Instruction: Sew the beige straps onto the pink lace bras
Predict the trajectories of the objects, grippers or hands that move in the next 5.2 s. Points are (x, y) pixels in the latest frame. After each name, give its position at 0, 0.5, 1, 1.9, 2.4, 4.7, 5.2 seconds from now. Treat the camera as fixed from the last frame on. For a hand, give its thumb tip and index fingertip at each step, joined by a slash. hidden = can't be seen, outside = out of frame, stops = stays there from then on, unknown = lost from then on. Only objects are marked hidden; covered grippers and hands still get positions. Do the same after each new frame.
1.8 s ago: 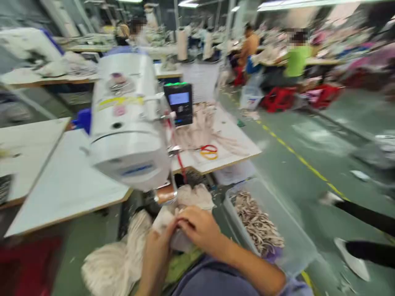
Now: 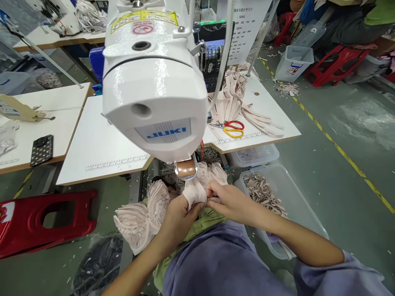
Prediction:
pink lace bra: (202, 184) (199, 187) (194, 186) (180, 179) (181, 180) (187, 184) (186, 182)
left hand: (202, 202)/(199, 211) (203, 197)/(197, 203) (188, 199)/(193, 194) (185, 190)/(191, 173) (190, 190)/(192, 168) (192, 185)/(185, 168) (189, 186)/(183, 165)
right hand: (210, 201)/(208, 198) (204, 198)/(206, 202) (204, 194)/(202, 195) (194, 170)/(200, 173) (194, 165)/(191, 169) unknown

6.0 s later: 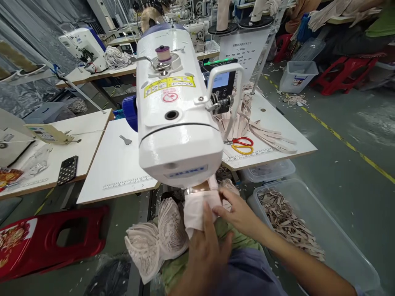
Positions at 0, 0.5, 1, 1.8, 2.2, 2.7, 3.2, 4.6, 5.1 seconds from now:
pink lace bra: (205, 206) (222, 205) (213, 208) (219, 205) (211, 209) (212, 207) (211, 210) (207, 211) (220, 214)
red and yellow scissors: (241, 145) (241, 145) (241, 145) (240, 144) (245, 167) (221, 232) (230, 238) hidden hidden
left hand: (226, 231)/(206, 206) (222, 232)/(222, 236) (209, 219)/(212, 236) (207, 216)/(205, 231) (201, 211)/(206, 220) (204, 213)/(207, 227) (196, 211)/(201, 223) (212, 221)/(216, 228) (206, 234)/(220, 212)
right hand: (213, 203)/(213, 201) (217, 241)/(227, 254) (215, 217)/(211, 210) (242, 150)/(235, 146) (247, 170)/(244, 164) (234, 231)/(226, 219) (244, 243)/(232, 224) (221, 217)/(212, 214) (225, 206)/(225, 213)

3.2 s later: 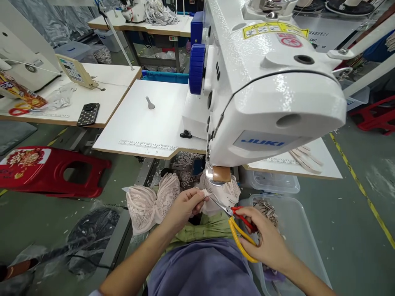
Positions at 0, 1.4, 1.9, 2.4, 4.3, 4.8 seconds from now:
pink lace bra: (219, 195) (214, 195) (224, 202) (218, 200) (209, 184) (210, 185)
red and yellow scissors: (238, 224) hidden hidden hidden (272, 143) (272, 143)
left hand: (207, 191)/(206, 203) (219, 204)/(219, 212) (209, 214)/(221, 200) (220, 235)/(214, 201) (212, 194)/(215, 176) (208, 196)/(202, 171)
right hand: (240, 233)/(232, 214) (225, 205)/(217, 199) (235, 196)/(231, 202) (233, 201)/(223, 198) (220, 152)/(218, 150) (230, 164)/(228, 164)

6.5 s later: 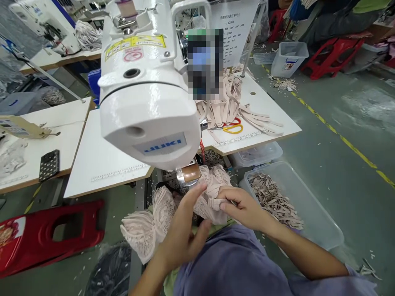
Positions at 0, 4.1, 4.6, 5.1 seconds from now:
pink lace bra: (213, 191) (215, 178) stops
pink lace bra: (147, 225) (230, 238) (224, 208) (225, 203)
beige strap: hidden hidden (211, 112) (227, 109)
left hand: (205, 218)/(207, 191) (209, 203)/(214, 206) (208, 199)/(211, 204) (202, 198)/(203, 194)

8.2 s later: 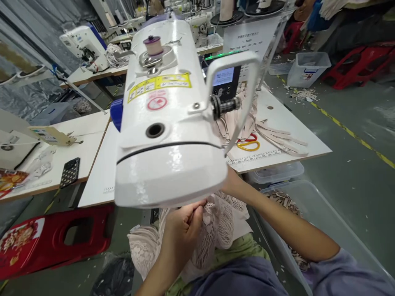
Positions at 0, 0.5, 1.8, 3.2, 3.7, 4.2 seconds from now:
pink lace bra: (210, 226) (208, 223) (216, 217) (209, 216) (207, 222) (207, 220)
left hand: (198, 207)/(207, 203) (189, 209)/(196, 204) (212, 217)/(210, 199) (181, 209)/(178, 197) (187, 200)/(188, 216) (190, 201)/(186, 201)

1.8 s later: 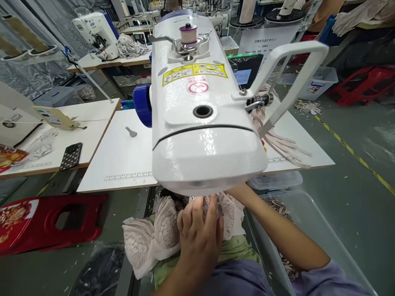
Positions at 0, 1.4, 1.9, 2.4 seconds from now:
pink lace bra: (219, 215) (210, 214) (208, 219) (209, 218)
left hand: (215, 215)/(214, 197) (184, 204)/(180, 192) (190, 196)/(189, 211) (193, 197)/(188, 196)

